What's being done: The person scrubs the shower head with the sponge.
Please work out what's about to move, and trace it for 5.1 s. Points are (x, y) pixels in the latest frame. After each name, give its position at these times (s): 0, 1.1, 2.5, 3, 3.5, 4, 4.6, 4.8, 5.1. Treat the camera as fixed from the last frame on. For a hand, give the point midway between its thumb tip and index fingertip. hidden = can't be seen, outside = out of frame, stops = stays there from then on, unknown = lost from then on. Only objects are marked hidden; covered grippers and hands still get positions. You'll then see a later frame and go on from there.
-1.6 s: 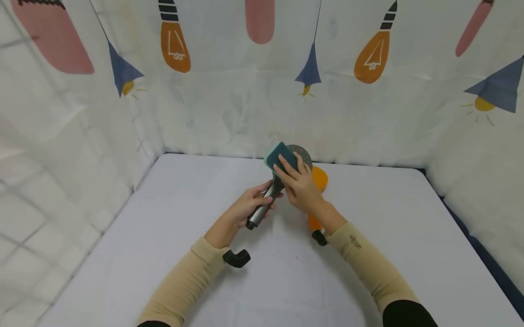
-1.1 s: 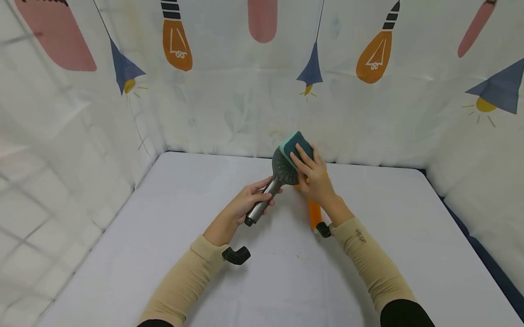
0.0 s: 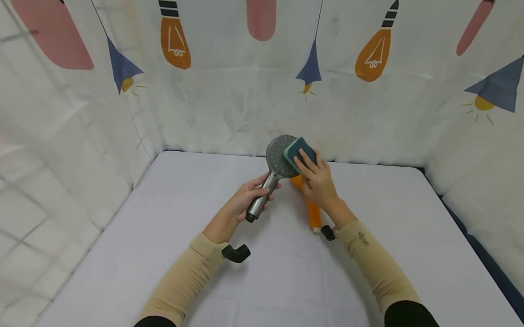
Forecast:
gray shower head: (276, 174) (281, 181) (273, 172) (272, 176) (277, 178) (282, 182) (285, 189) (282, 190) (286, 187)
teal sponge: (300, 155) (304, 145) (292, 165) (300, 161) (314, 157) (315, 158) (287, 159) (280, 165) (302, 144)
left hand: (263, 181) (267, 188) (259, 180) (260, 184) (263, 188) (269, 191) (274, 196) stops
right hand: (291, 166) (292, 154) (284, 180) (291, 175) (303, 167) (308, 157) (275, 170) (269, 179) (289, 153)

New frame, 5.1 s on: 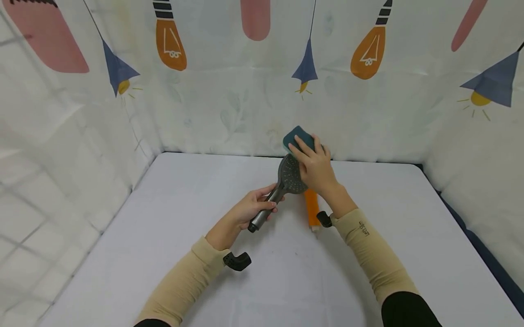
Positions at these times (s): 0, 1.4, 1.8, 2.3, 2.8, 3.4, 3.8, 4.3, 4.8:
gray shower head: (283, 186) (282, 184) (280, 179) (279, 179) (277, 175) (271, 172) stops
teal sponge: (299, 143) (300, 149) (290, 159) (307, 157) (294, 164) (289, 170) (306, 161) (303, 166) (311, 168)
left hand: (271, 194) (270, 190) (268, 186) (267, 186) (266, 183) (262, 179) stops
right hand: (286, 152) (289, 158) (281, 172) (297, 167) (287, 179) (284, 186) (296, 177) (295, 181) (305, 182)

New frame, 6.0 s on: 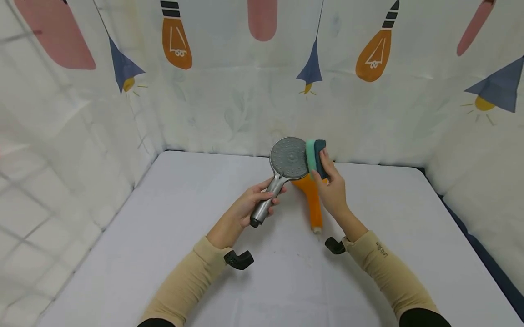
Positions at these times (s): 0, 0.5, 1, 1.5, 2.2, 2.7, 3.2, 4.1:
gray shower head: (281, 177) (277, 174) (268, 173) (258, 171) (260, 173) stops
teal sponge: (317, 159) (310, 166) (306, 172) (299, 177) (299, 177) (290, 187) (285, 189) (281, 188)
left hand: (269, 184) (267, 183) (267, 185) (251, 169) (254, 174) (245, 168) (249, 170) (242, 169)
right hand: (310, 161) (303, 175) (300, 182) (292, 187) (293, 188) (284, 200) (277, 201) (271, 200)

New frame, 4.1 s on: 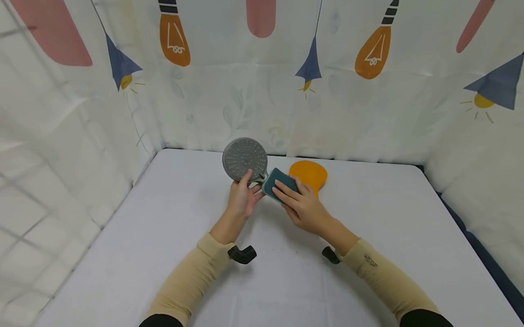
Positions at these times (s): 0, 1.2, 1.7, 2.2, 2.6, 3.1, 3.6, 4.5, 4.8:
gray shower head: (259, 174) (261, 175) (251, 168) (247, 166) (254, 169) (246, 173) (248, 171) stops
left hand: (241, 167) (247, 167) (234, 160) (228, 160) (235, 162) (229, 169) (230, 168) (229, 166) (234, 166)
right hand: (270, 198) (280, 189) (283, 192) (283, 190) (274, 191) (270, 201) (267, 201) (272, 201) (274, 193)

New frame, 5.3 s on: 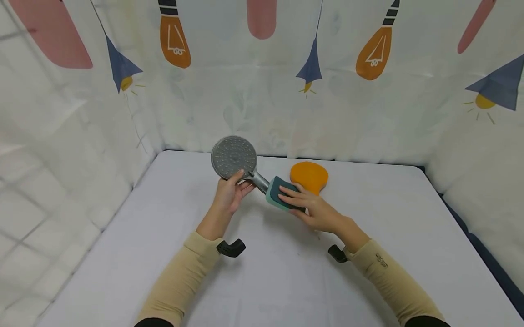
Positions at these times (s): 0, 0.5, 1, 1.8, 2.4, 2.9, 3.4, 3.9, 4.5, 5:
gray shower head: (249, 172) (251, 167) (253, 169) (259, 173) (251, 170) (259, 172) (264, 174) (258, 171) (251, 168) (253, 168)
teal sponge: (284, 194) (284, 187) (283, 186) (284, 183) (297, 188) (285, 189) (289, 183) (288, 190) (301, 187) (302, 184)
left hand: (231, 167) (235, 162) (235, 163) (243, 168) (234, 165) (242, 167) (247, 168) (242, 166) (238, 163) (244, 169)
right hand: (276, 207) (275, 200) (276, 197) (275, 186) (287, 194) (275, 203) (282, 189) (280, 204) (293, 196) (295, 192)

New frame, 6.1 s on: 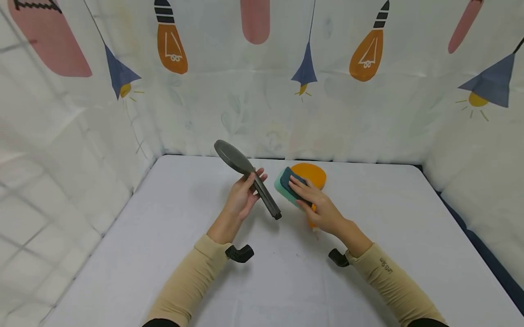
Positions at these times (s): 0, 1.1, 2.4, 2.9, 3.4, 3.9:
teal sponge: (293, 185) (277, 182) (288, 193) (278, 183) (290, 197) (274, 185)
left hand: (247, 171) (248, 171) (226, 161) (238, 168) (225, 165) (237, 171)
right hand: (286, 195) (266, 195) (280, 208) (272, 190) (283, 202) (263, 202)

